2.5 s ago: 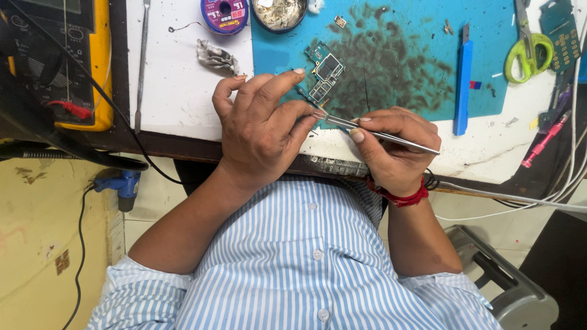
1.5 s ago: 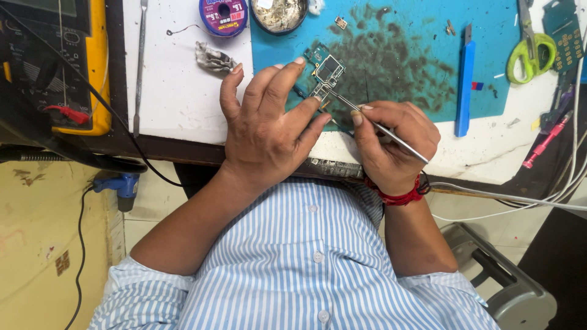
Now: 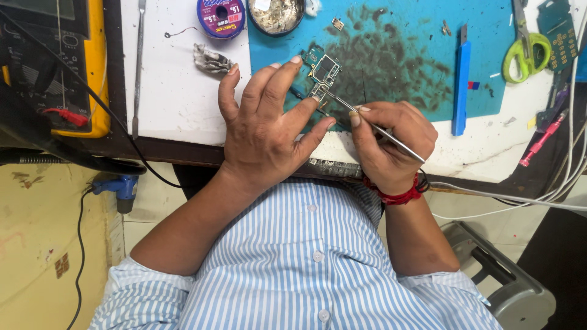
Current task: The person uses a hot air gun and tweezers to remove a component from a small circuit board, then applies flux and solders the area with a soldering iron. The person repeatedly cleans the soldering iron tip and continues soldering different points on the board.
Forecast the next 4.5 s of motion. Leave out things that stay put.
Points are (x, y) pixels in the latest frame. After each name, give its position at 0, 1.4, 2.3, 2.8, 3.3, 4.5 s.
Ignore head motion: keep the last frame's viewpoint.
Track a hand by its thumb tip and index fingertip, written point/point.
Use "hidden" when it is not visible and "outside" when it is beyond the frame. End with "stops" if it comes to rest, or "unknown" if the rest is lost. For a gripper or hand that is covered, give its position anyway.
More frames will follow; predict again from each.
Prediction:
metal tweezers: (376, 127) (368, 133) (366, 132) (368, 132) (362, 136) (376, 128)
right hand: (355, 113)/(365, 114) (350, 119)/(360, 119) (348, 120)/(357, 117) (350, 118)/(360, 117) (346, 123)/(355, 120) (359, 112)/(370, 116)

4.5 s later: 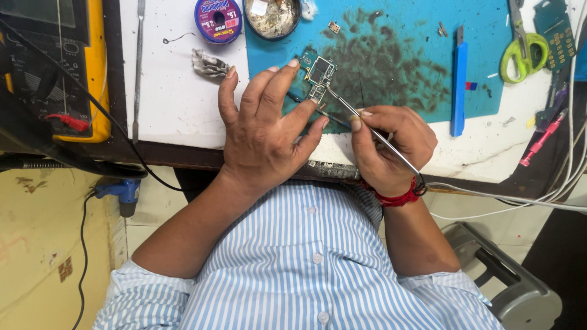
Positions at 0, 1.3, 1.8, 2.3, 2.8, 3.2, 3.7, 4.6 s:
metal tweezers: (373, 131) (361, 135) (381, 134) (382, 145) (383, 126) (375, 142) (372, 144) (370, 134)
right hand: (356, 116)/(367, 119) (344, 124)/(353, 123) (366, 117)/(377, 118) (364, 137)/(373, 133) (368, 126)/(386, 109) (352, 140)/(359, 126) (347, 139)/(354, 128) (348, 120)/(357, 118)

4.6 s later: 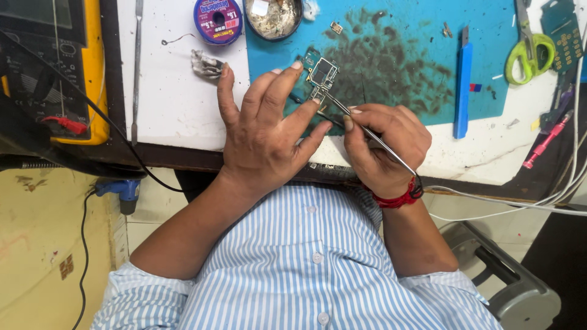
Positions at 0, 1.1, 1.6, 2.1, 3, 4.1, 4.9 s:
metal tweezers: (371, 134) (370, 134) (370, 132) (373, 132) (390, 138) (354, 159) (530, 76)
left hand: (326, 128)/(309, 109) (324, 124)/(307, 110) (324, 123)/(307, 109) (323, 124)/(307, 109) (319, 124)/(313, 114) (328, 149)/(330, 145) (309, 126)/(304, 105)
right hand: (349, 119)/(358, 118) (348, 120)/(355, 116) (350, 117)/(357, 113) (351, 117)/(358, 112) (364, 131)/(370, 125) (332, 155)/(343, 157) (523, 45)/(535, 27)

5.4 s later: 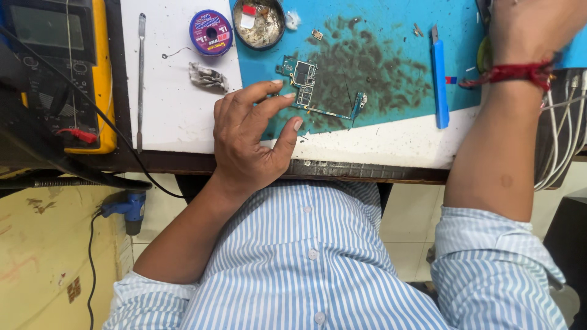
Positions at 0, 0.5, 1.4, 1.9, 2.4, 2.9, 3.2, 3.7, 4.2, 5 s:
metal tweezers: (440, 90) (377, 119) (367, 106) (368, 116) (364, 114) (363, 114) (363, 114) (363, 115) (363, 114) (376, 110)
white magnifying loupe: hidden (332, 130) (300, 101) (300, 105) (299, 105) (298, 106) (298, 106) (299, 107) (298, 108) (294, 103)
left hand: (298, 121)/(289, 100) (315, 141)/(311, 111) (302, 114)/(292, 79) (305, 114)/(294, 82) (306, 114)/(293, 84) (306, 115)/(292, 87) (305, 115)/(291, 86) (307, 116)/(291, 87) (306, 117)/(291, 88) (302, 113)/(286, 84)

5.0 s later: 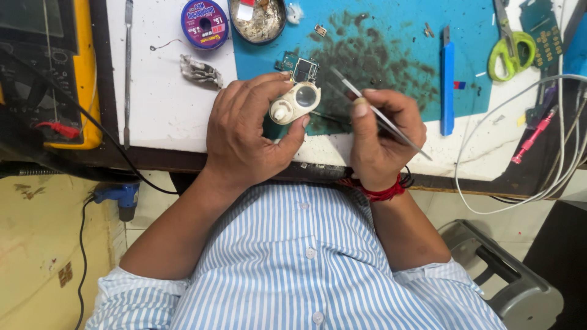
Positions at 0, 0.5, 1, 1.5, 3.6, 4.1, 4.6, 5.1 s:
metal tweezers: (381, 116) (417, 146) (351, 92) (297, 47) (359, 57) (354, 131) (345, 134) (343, 136)
small green circuit board: (305, 72) (305, 72) (305, 72) (305, 72) (305, 72) (305, 72) (299, 83) (299, 83)
white magnifying loupe: (295, 103) (349, 39) (322, 30) stops
left hand: (303, 115)/(288, 86) (360, 67)/(359, 4) outside outside unknown
right hand: (364, 104)/(370, 96) (422, 152)/(426, 124) (331, 92)/(344, 70) (267, 41)/(270, 22) (331, 52)/(338, 32) (340, 125)/(347, 112) (330, 126)/(334, 119) (327, 129)/(332, 121)

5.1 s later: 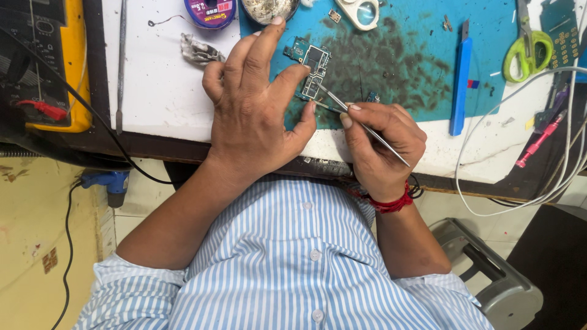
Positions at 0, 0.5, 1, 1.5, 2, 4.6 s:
metal tweezers: (363, 125) (364, 124) (363, 123) (366, 125) (373, 122) (146, 223)

